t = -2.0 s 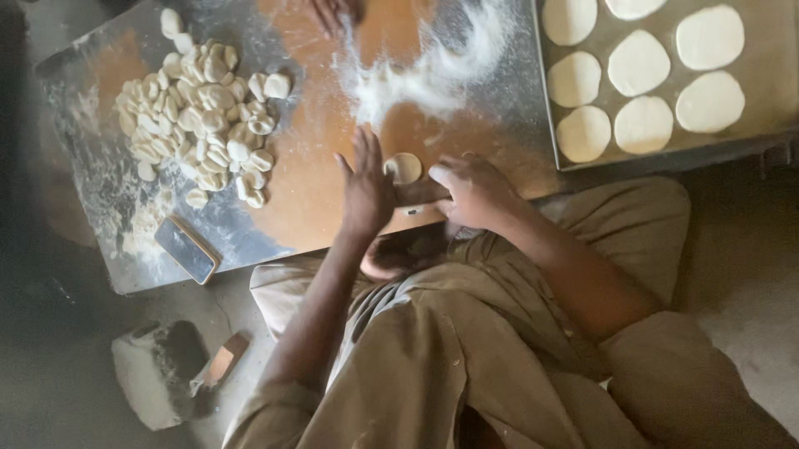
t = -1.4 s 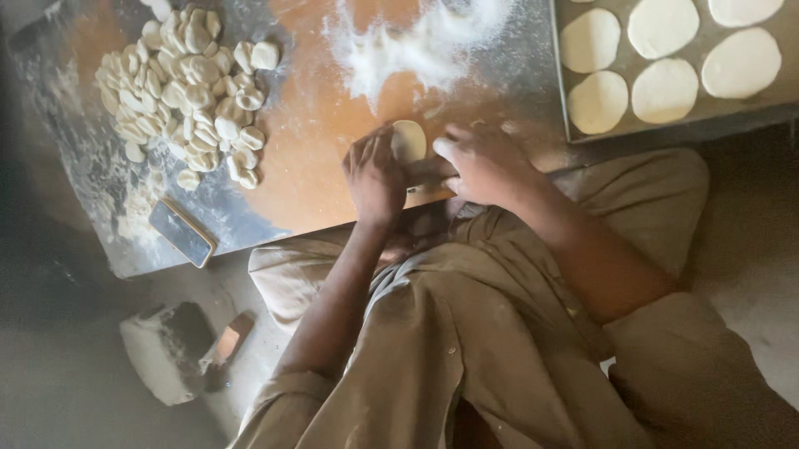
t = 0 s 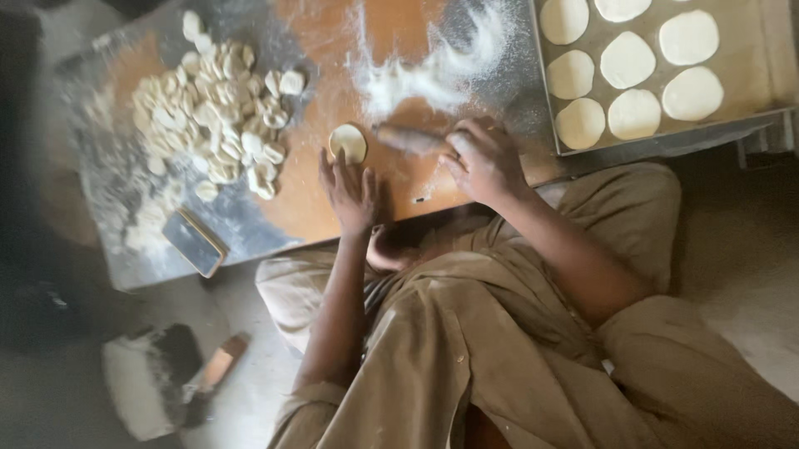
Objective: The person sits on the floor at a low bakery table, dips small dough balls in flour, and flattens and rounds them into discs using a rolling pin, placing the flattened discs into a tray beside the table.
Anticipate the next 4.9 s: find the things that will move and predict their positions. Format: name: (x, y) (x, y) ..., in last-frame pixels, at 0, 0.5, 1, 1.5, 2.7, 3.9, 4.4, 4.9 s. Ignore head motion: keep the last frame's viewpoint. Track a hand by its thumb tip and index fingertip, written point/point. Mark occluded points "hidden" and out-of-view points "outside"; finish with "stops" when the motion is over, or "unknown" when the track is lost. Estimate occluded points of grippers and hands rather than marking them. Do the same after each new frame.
wooden rolling pin: (418, 141) (438, 130) stops
metal baking tray with crossbar: hidden outside outside outside (708, 237) (600, 78) (636, 82) (662, 85)
left hand: (368, 172)/(339, 150) (398, 181)/(370, 145) (413, 187)/(390, 145) (409, 179)/(383, 139) (399, 169)/(375, 136) (395, 167)/(371, 139) stops
right hand: (441, 160)/(451, 145) (740, 89)/(766, 68) outside outside (731, 179)/(783, 168) (567, 43)/(588, 34) unknown

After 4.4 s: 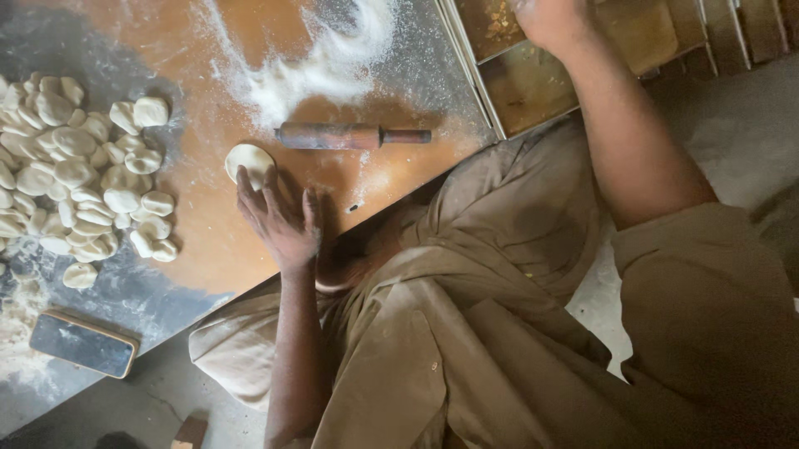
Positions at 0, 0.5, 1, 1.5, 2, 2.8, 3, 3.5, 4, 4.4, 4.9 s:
wooden rolling pin: (347, 136) (347, 136) (347, 136) (347, 136) (347, 136) (339, 129) (338, 118) (318, 162) (306, 181) (337, 150) (327, 169)
round dough piece: (250, 165) (250, 165) (250, 165) (250, 165) (250, 165) (250, 165) (250, 165) (270, 106) (482, 27) stops
left hand: (309, 188)/(269, 166) (309, 187)/(268, 168) (310, 185)/(269, 166) (311, 184)/(270, 164) (307, 181)/(269, 164) (253, 163)/(225, 157) (247, 163)/(226, 156) (238, 94)/(242, 96) (405, 108)/(416, 81) (189, 224)/(146, 225) (169, 218)/(169, 213)

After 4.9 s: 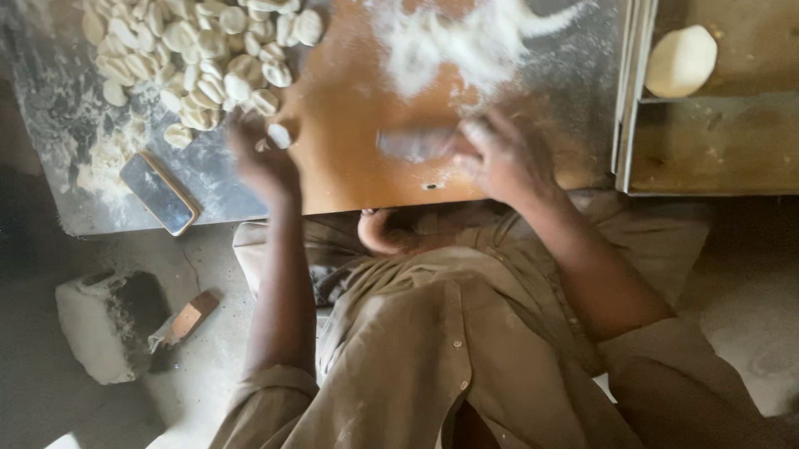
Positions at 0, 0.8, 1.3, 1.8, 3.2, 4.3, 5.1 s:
wooden rolling pin: (431, 142) (438, 197) (445, 133) (415, 179) (421, 186) (431, 128) (427, 136)
round dough piece: (260, 143) (399, 121) (426, 149) (458, 119) (761, 70) stops
round dough piece: hidden (266, 157) (266, 157) (266, 157) (399, 113) (422, 145) (422, 145)
left hand: (273, 125)/(275, 120) (439, 164)/(416, 111) (408, 60)/(388, 22) (441, 95)/(442, 96) (393, 107)/(391, 90) (404, 39)/(391, 14) (400, 57)/(397, 57)
right hand: (456, 153)/(464, 124) (458, 188)/(458, 162) (450, 146)/(469, 121) (446, 175)/(445, 160) (459, 192)/(449, 164) (447, 136)/(465, 117) (437, 157)/(454, 135)

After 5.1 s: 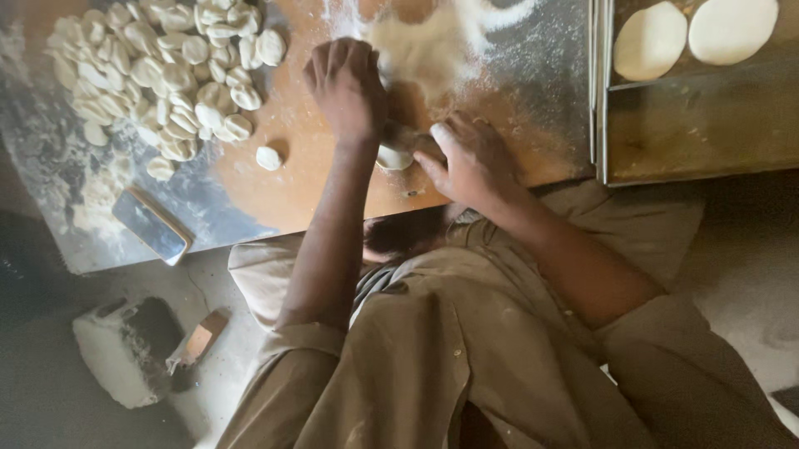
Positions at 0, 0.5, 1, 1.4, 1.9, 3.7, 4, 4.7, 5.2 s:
wooden rolling pin: (409, 138) (398, 186) (375, 199) (431, 114) (409, 188) (411, 182) (424, 152) (453, 83) (412, 190)
round dough piece: (395, 156) (410, 150) (518, 115) (627, 80) outside stops
round dough piece: (268, 158) (268, 158) (268, 158) hidden hidden (529, 26) (569, 14) outside outside
left hand: (372, 64)/(368, 65) (396, 127)/(394, 122) unknown
right hand: (419, 161)/(433, 137) (439, 184)/(429, 167) (426, 177)/(417, 164) (454, 127)/(467, 119) (441, 187)/(438, 167) (447, 182)/(436, 165) (442, 185)/(429, 166) (471, 112)/(485, 77) (449, 192)/(437, 167)

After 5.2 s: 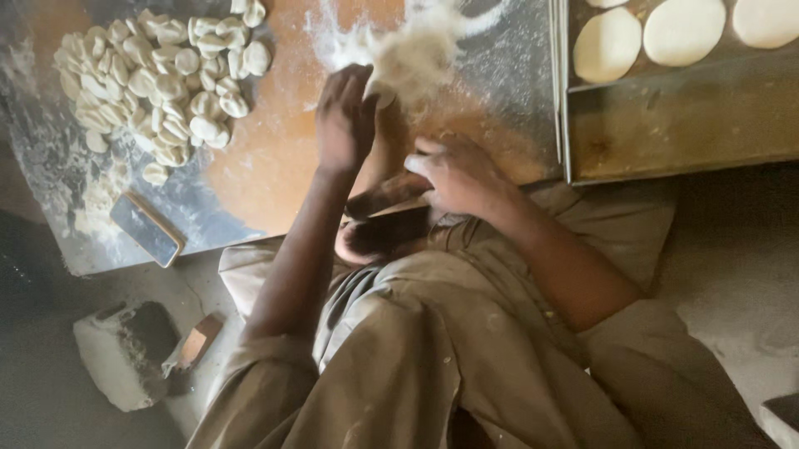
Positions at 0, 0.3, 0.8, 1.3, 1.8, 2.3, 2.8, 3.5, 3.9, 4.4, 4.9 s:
wooden rolling pin: (393, 193) (395, 199) (400, 144) (409, 194) (377, 142) (378, 187) (346, 201) (438, 73) (393, 193) (393, 199) (403, 133)
round dough piece: (378, 92) (376, 92) (386, 159) (395, 157) (363, 159) (374, 148) (482, 91) outside stops
round dough piece: hidden hidden hidden hidden hidden hidden hidden (258, 156) (305, 139) (371, 115) (390, 155)
left hand: (379, 99)/(374, 74) (401, 136)/(389, 90) (369, 90)/(342, 55) (381, 143)/(379, 131) (337, 76)/(332, 78) (369, 129)/(365, 127) (649, 70)/(673, 18) (257, 153)/(247, 142) (343, 119)/(352, 99) (390, 137)/(381, 94) (367, 52)/(345, 14)
right hand: (429, 195)/(417, 171) (416, 207)/(412, 176) (410, 157)/(418, 132) (433, 198)/(426, 171) (391, 156)/(404, 130) (406, 187)/(399, 165) (401, 187)/(395, 168) (459, 106)/(466, 73) (428, 194)/(419, 169) (417, 207)/(419, 177) (410, 140)/(427, 118)

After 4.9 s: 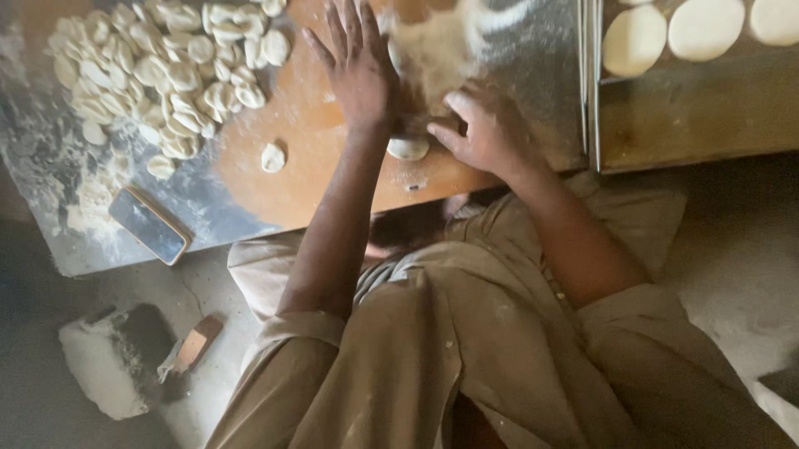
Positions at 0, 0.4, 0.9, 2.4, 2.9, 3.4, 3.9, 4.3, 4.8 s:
wooden rolling pin: (418, 126) (422, 173) hidden (415, 199) (419, 124) (416, 183) (439, 183) (435, 96) (406, 184)
round dough piece: (272, 157) (272, 157) (272, 157) (272, 157) (272, 157) (422, 125) hidden hidden hidden
left hand: (381, 44)/(360, 5) (397, 137)/(396, 124) (693, 73)/(678, 57) (433, 133)/(431, 92) (387, 49)/(369, 28) (427, 91)/(424, 95) unknown
right hand: (428, 132)/(445, 110) (449, 176)/(441, 155) (434, 176)/(424, 160) (453, 196)/(437, 171) (434, 140)/(445, 115) (451, 178)/(440, 159) (450, 185)/(432, 158) (463, 112)/(473, 97) (444, 181)/(434, 158)

